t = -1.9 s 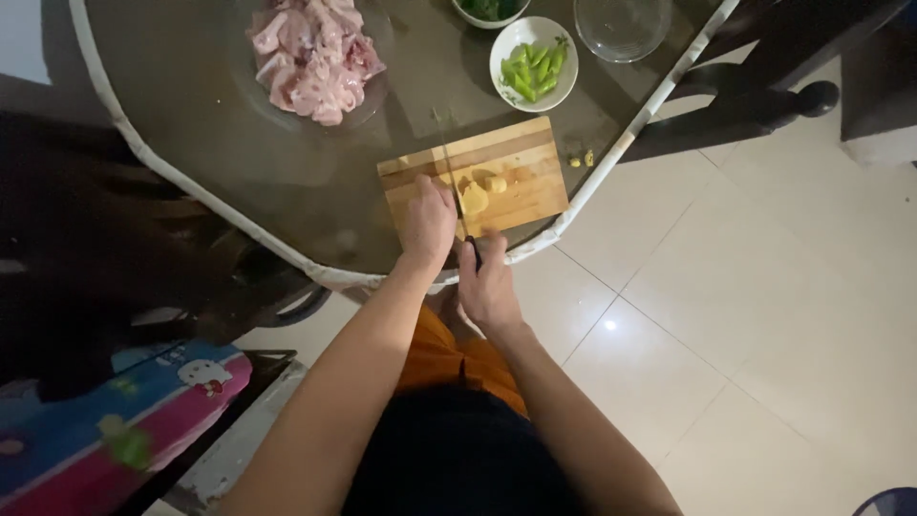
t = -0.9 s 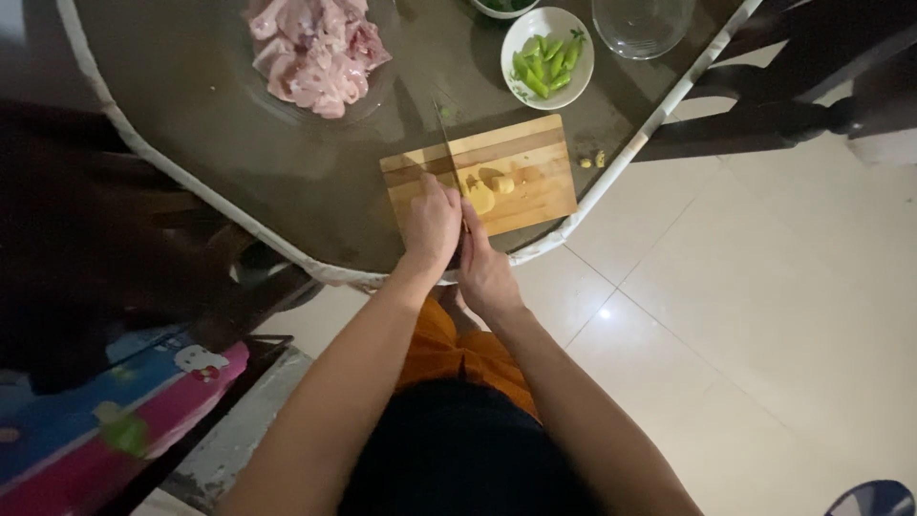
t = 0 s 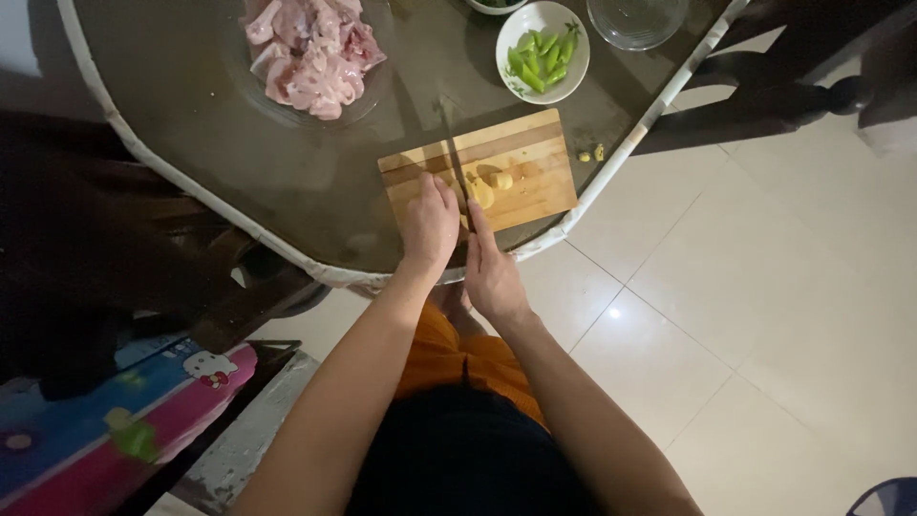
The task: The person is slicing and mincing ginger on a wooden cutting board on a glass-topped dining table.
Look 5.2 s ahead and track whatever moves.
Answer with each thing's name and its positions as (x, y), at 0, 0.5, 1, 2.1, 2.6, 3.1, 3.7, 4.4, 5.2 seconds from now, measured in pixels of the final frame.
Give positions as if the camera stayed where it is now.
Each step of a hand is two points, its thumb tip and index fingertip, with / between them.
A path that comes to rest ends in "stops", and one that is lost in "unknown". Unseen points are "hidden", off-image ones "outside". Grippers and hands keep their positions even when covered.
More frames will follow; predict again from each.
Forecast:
right hand: (471, 242)/(477, 199) (466, 245)/(474, 205) (477, 250)/(483, 209) (466, 251)/(470, 209) (464, 251)/(470, 209) (466, 243)/(469, 205) (461, 227)/(458, 192) (471, 236)/(488, 212) (464, 232)/(477, 235)

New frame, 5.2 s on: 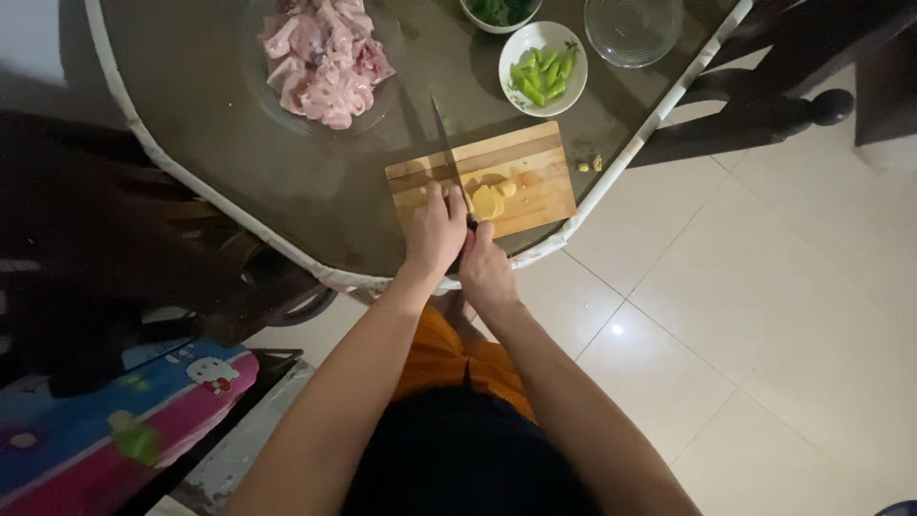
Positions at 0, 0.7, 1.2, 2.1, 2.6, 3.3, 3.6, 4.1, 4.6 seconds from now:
black-handled kitchen knife: (456, 172) (475, 180) (521, 217) (502, 257) (495, 247) (483, 236) (482, 232) (478, 234) (470, 229)
large peeled ginger piece: (464, 199) (464, 197) (455, 216) (451, 209) stops
left hand: (453, 188)/(445, 193) (452, 195)/(451, 180) (458, 230)/(455, 202) (436, 211)/(435, 206) (440, 214)/(441, 198) (434, 218)/(437, 206) stops
right hand: (466, 233)/(479, 236) (490, 238)/(499, 239) (545, 265)/(544, 262) (541, 306)/(529, 275) (533, 296)/(524, 265) (533, 283)/(510, 254) (529, 282)/(507, 245) (522, 282)/(497, 246) (499, 273)/(488, 244)

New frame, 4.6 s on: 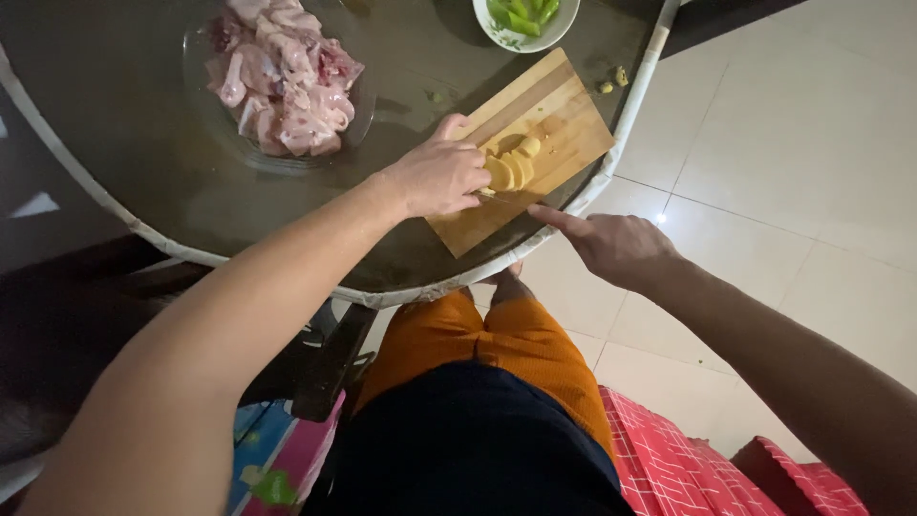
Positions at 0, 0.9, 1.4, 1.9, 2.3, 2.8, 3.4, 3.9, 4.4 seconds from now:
black-handled kitchen knife: (516, 204) (494, 196) (476, 195) (492, 184) (483, 180) (499, 190) (563, 199) (533, 221) (524, 217)
large peeled ginger piece: (486, 192) (483, 192) (475, 196) (477, 185) (479, 176) (464, 192) (472, 191) stops
left hand: (477, 206)/(468, 192) (472, 207)/(469, 193) (467, 205)/(467, 192) (466, 196)/(465, 181) (469, 197)/(469, 182) (459, 197)/(456, 187) stops
right hand: (565, 241)/(541, 212) (534, 234)/(508, 201) (507, 222)/(489, 192) (513, 217)/(506, 178) (508, 222)/(500, 177) (520, 227)/(510, 180) (615, 249)/(600, 210) (586, 258)/(567, 227) (583, 254)/(555, 222)

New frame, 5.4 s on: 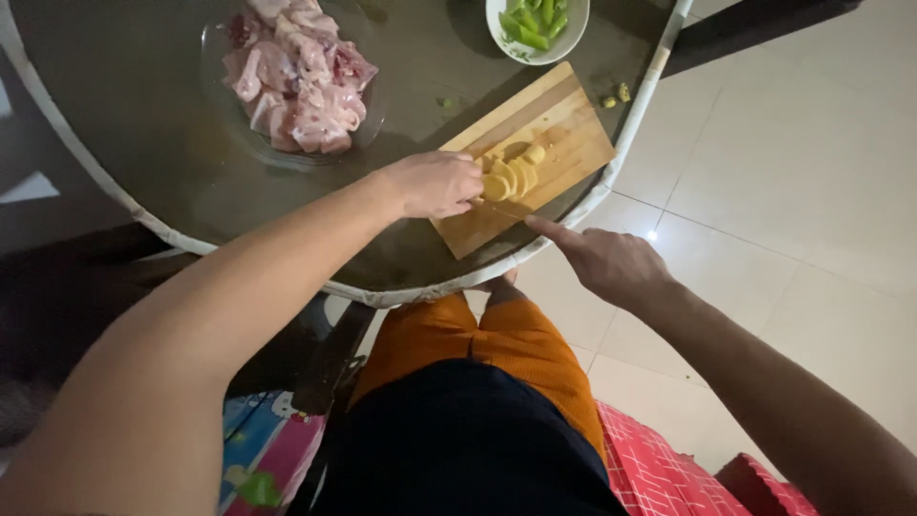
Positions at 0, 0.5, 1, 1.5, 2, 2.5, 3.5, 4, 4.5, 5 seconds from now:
black-handled kitchen knife: (512, 214) (503, 211) (493, 208) (490, 206) (485, 205) (488, 206) (494, 214) (494, 229) (511, 222) (487, 156)
large peeled ginger piece: (477, 201) (476, 199) (471, 200) (469, 199) (464, 199) (469, 202) (462, 205) (457, 196) (451, 187) (471, 212)
left hand: (469, 211)/(466, 199) (466, 211)/(465, 198) (463, 210)/(463, 195) (464, 210)/(464, 198) (462, 208)/(461, 199) (463, 207)/(459, 196) (461, 210)/(481, 167) (462, 217)/(471, 200) (449, 202)/(438, 196) (466, 207)/(457, 188)
right hand: (562, 250)/(540, 217) (549, 247)/(525, 215) (535, 247)/(514, 217) (531, 242)/(505, 210) (527, 244)/(504, 206) (528, 240)/(503, 205) (511, 235)/(492, 194) (508, 249)/(498, 215) (529, 255)/(525, 216) (475, 226)/(488, 203)

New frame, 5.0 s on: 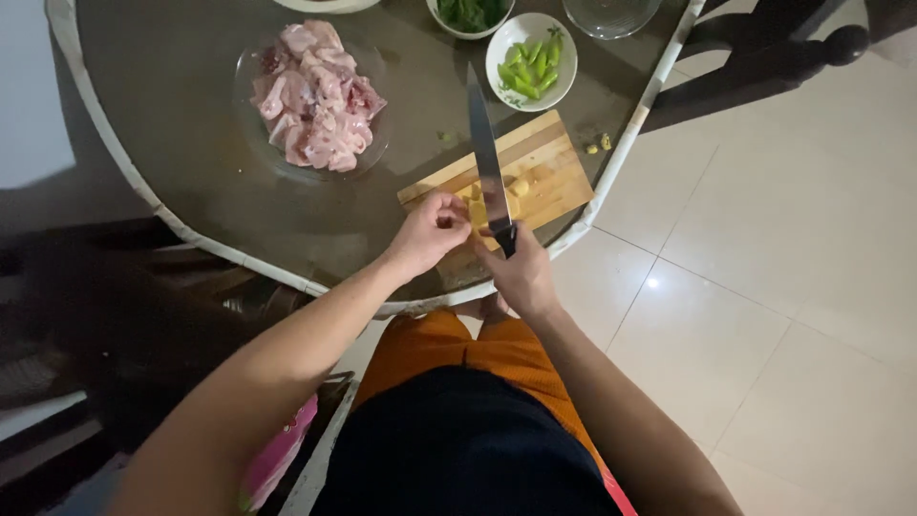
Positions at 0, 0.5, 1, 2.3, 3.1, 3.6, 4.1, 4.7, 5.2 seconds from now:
black-handled kitchen knife: (491, 183) (503, 179) (535, 190) (577, 170) (609, 234) (582, 229) (571, 217) (568, 213) (560, 206)
large peeled ginger piece: (470, 229) (475, 228) (501, 235) (534, 200) stops
small peeled ginger knob: (519, 188) (519, 188) (519, 188) (519, 188) (538, 184) (540, 178) (547, 172) (545, 176) (539, 176)
pile of ginger slices: (483, 209) (483, 209) (483, 209) (495, 191) hidden hidden (477, 200) stops
left hand: (469, 228)/(462, 210) (463, 234)/(465, 218) (461, 229)/(458, 223) (491, 222)/(480, 175) (537, 196)/(537, 185) (528, 200)/(531, 171) (522, 190)/(557, 160) (522, 192)/(529, 183) (521, 195)/(527, 181)
right hand: (474, 245)/(488, 226) (486, 237)/(499, 234) (512, 240)/(522, 243) (547, 214)/(555, 214) (594, 270)/(598, 284) (588, 283)/(600, 251) (598, 270)/(590, 229) (598, 260)/(587, 222) (594, 255)/(584, 219)

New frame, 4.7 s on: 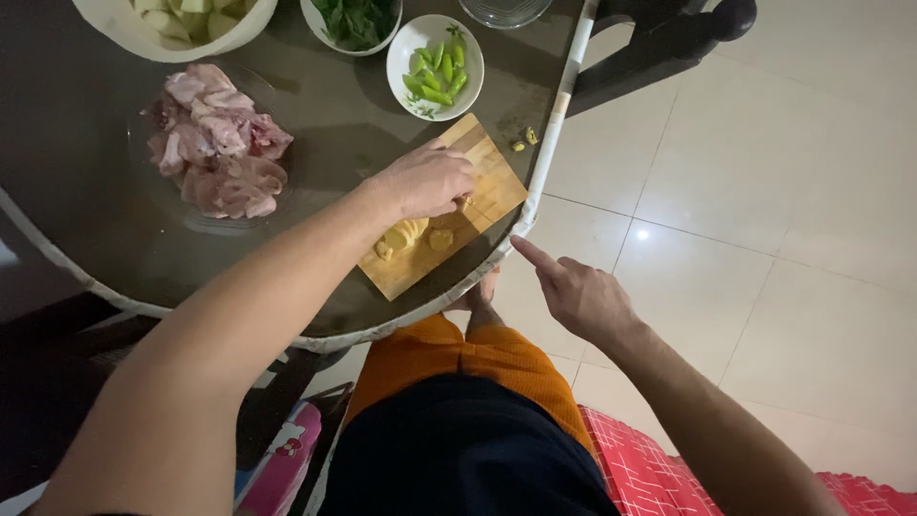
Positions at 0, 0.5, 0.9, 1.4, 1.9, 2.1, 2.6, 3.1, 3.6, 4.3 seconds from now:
black-handled kitchen knife: (500, 228) (492, 221) (490, 219) (506, 222) (519, 225) (532, 232) (510, 223) (509, 223) (504, 220) (499, 216)
left hand: (454, 210)/(459, 200) (454, 213)/(457, 198) (453, 218)/(481, 170) (451, 216)/(452, 200) (446, 209)/(451, 187) (446, 216)/(454, 176) (452, 208)/(452, 199) (451, 211)/(457, 198) (452, 213)/(454, 200) (457, 203)/(473, 171)
right hand: (538, 271)/(521, 233) (534, 265)/(520, 228) (531, 264)/(515, 222) (531, 265)/(522, 222) (559, 272)/(543, 233) (573, 274)/(556, 243) (556, 260)/(535, 230) (554, 257)/(533, 232) (549, 251)/(525, 223) (538, 249)/(522, 217)

